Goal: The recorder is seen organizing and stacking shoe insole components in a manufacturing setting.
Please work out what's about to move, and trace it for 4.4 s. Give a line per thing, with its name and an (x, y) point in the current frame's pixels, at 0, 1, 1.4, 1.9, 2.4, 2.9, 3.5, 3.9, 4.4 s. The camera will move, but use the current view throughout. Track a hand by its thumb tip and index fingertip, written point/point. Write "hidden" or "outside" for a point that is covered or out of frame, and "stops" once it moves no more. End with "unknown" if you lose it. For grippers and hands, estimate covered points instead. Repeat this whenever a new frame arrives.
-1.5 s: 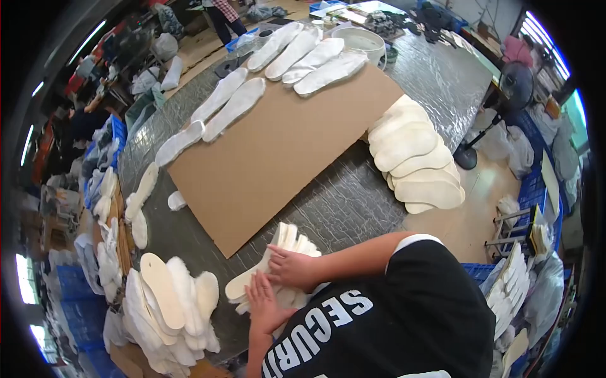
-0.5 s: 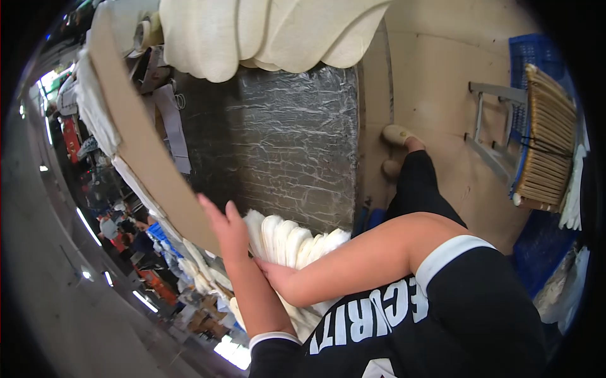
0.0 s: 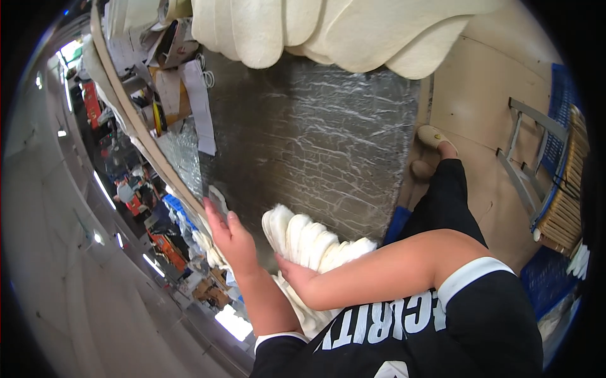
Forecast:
thick bundle of fleece insoles: (308, 258) (321, 261) (324, 258) (336, 248) (342, 245) (319, 254) (324, 258) stops
thin white rubber band: (208, 79) hidden hidden (274, 135) (281, 134) (222, 261) (297, 255) (306, 261) (317, 268)
thin white rubber band: (209, 81) hidden hidden (277, 133) (287, 133) (272, 148) stops
left hand: (230, 215)/(206, 199) (273, 189)/(240, 172) (228, 80)/(202, 82) (286, 138)/(287, 139) (301, 132)/(298, 132) (229, 248)/(225, 248) (316, 251)/(312, 233) (321, 259)/(318, 241) (333, 265)/(336, 257)
right hand: (313, 274)/(289, 264) (319, 292)/(297, 273) (303, 286)/(284, 271) (318, 273)/(304, 264) (342, 264)/(314, 255) (340, 258)/(307, 249) (351, 260)/(306, 254) (342, 259)/(304, 253) (355, 259)/(314, 252)

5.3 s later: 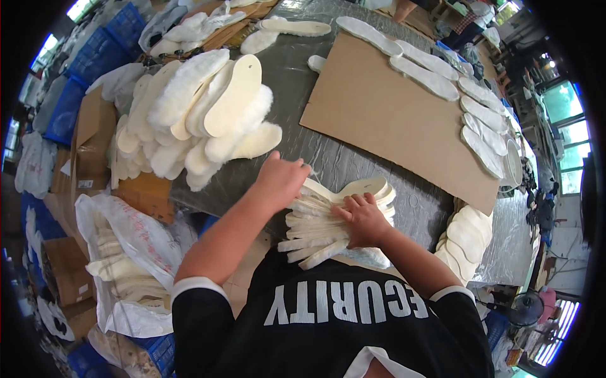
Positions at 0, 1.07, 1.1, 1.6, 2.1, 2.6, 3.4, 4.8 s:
thick bundle of fleece insoles: (336, 219) (321, 226) (319, 226) (316, 224) (317, 238) (328, 224) (320, 199) (303, 222)
thin white rubber band: (315, 180) hidden hidden (331, 245) hidden hidden hidden hidden
left hand: (294, 192)/(300, 178) (289, 268)/(293, 265) (289, 273)/(292, 268) (331, 287)/(337, 267) (313, 237)/(315, 223) (323, 229)/(324, 220) (302, 194)/(283, 180) (160, 313)/(159, 312)
right hand: (351, 245)/(334, 208) (343, 238)/(321, 209) (342, 237)/(320, 208) (328, 230)/(317, 192) (338, 251)/(324, 216) (342, 242)/(348, 198) (343, 181)/(342, 177) (254, 175)/(258, 175)

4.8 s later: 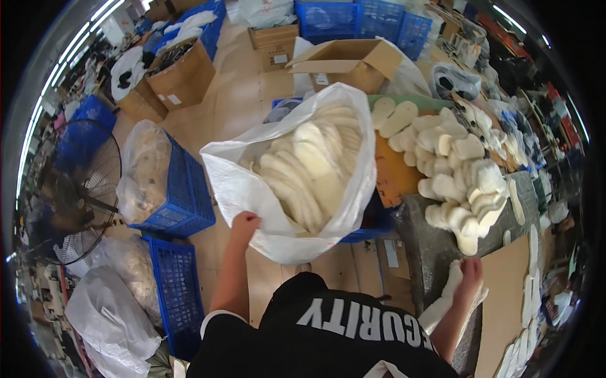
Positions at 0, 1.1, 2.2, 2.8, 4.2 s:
white woven sack of insoles: (298, 175) (293, 152) (144, 306) (191, 319) (212, 304)
left hand: (259, 219)/(256, 216) (161, 175)/(177, 187) outside (185, 346)/(189, 341) (222, 337)/(221, 340)
right hand: (466, 261)/(464, 262) (367, 69)/(365, 73) (77, 133)/(73, 144) (161, 282)/(161, 285) (296, 248)/(303, 249)

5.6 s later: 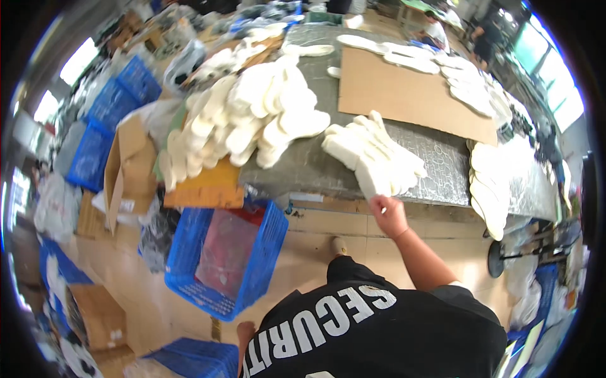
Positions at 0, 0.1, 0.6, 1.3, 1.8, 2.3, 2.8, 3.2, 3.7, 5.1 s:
thick bundle of fleece insoles: (374, 156) (374, 156) (374, 155) (368, 90) (385, 90) (391, 88) (392, 94) (383, 88) (304, 30) (284, 64)
cream fleece insole: (309, 50) (309, 50) (309, 50) (309, 50) (309, 54) (288, 61) (288, 69) (306, 38) hidden (300, 44)
white fluffy insole: hidden hidden (288, 62) (288, 62) (288, 62) (284, 64) (284, 65) (309, 27) hidden hidden
left hand: (257, 326)/(253, 326) (265, 282)/(264, 280) (361, 174)/(352, 168) (337, 68)/(341, 65) (302, 64)/(297, 49) (291, 68)/(275, 60) (284, 79)/(272, 70) (315, 38)/(306, 31) (293, 37)/(290, 27) (287, 108)/(268, 99)
right hand: (373, 206)/(373, 205) (392, 165)/(393, 166) (380, 172)/(378, 167) (375, 101)/(358, 102) (390, 105)/(374, 105) (390, 101)/(374, 102) (389, 101)/(376, 102) (385, 94)/(377, 98) (313, 37)/(326, 41) (325, 118)/(324, 116)

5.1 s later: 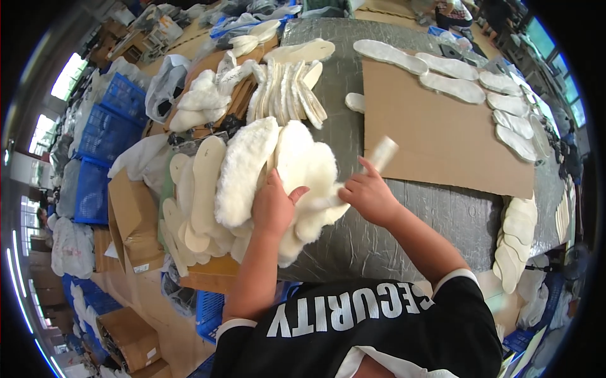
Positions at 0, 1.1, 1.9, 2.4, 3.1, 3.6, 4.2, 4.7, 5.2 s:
stack of cream fleece insoles: (358, 180) (385, 244) (371, 264) (375, 257) (378, 246) (370, 252) (367, 269) (368, 271) (362, 268)
cream fleece insole: hidden hidden (307, 207) (307, 207) (307, 207) (310, 200) (357, 234) (362, 227) (351, 218)
left hand: (299, 189)/(273, 174) (360, 246)/(352, 225) (332, 253)/(346, 252) (346, 276)/(345, 242) (348, 258)/(348, 234) (313, 231)/(290, 209) (330, 249)/(338, 233) (333, 252)/(341, 237) (327, 216)/(334, 202)
right hand: (350, 201)/(349, 197) (387, 250)/(383, 244) (376, 270)/(374, 264) (371, 260)/(369, 251) (403, 256)/(405, 222) (397, 248)/(393, 244) (385, 264)/(379, 260) (388, 269)/(386, 265) (381, 266)/(374, 260)

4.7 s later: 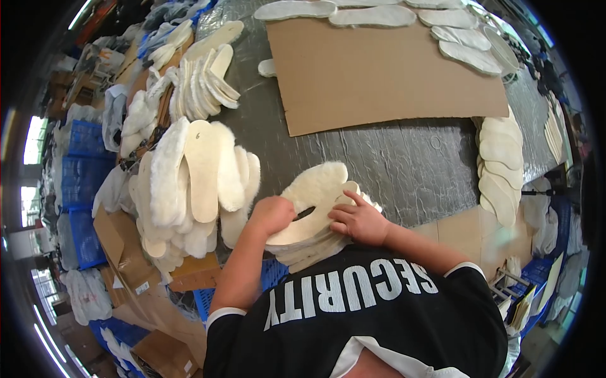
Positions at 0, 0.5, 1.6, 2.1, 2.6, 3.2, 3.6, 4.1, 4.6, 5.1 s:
stack of cream fleece insoles: (320, 236) (313, 235) (301, 230) (301, 226) (298, 223) (297, 220) (292, 214) (295, 209) (295, 225) (292, 225)
cream fleece insole: (308, 191) (292, 185) hidden hidden hidden hidden hidden hidden hidden hidden
cream fleece insole: (202, 170) (202, 170) (205, 165) (298, 202) (290, 204) hidden hidden hidden hidden hidden
white fluffy insole: (167, 172) (167, 172) (167, 172) (167, 172) (214, 156) (282, 187) (276, 193) hidden hidden hidden
cream fleece insole: hidden hidden (217, 168) (217, 168) (217, 168) (217, 168) (226, 165) (271, 183) hidden hidden
white fluffy insole: hidden hidden hidden hidden (169, 177) (169, 177) (169, 177) (169, 177) (169, 177) (167, 159)
left hand: (286, 223)/(292, 206) (269, 189)/(274, 173) (221, 186)/(199, 164) (286, 222)/(287, 202) (199, 197)/(190, 179) (282, 192)/(283, 183) (230, 176)/(219, 159) (280, 199)/(280, 184) (273, 204)/(265, 186) (165, 185)/(156, 168)
right hand: (342, 229)/(339, 226) (333, 227)/(323, 223) (328, 223)/(312, 214) (322, 218)/(310, 209) (326, 221)/(303, 208) (320, 217)/(294, 200) (321, 216)/(293, 198) (321, 218)/(294, 201) (322, 222)/(290, 207) (324, 225)/(290, 210)

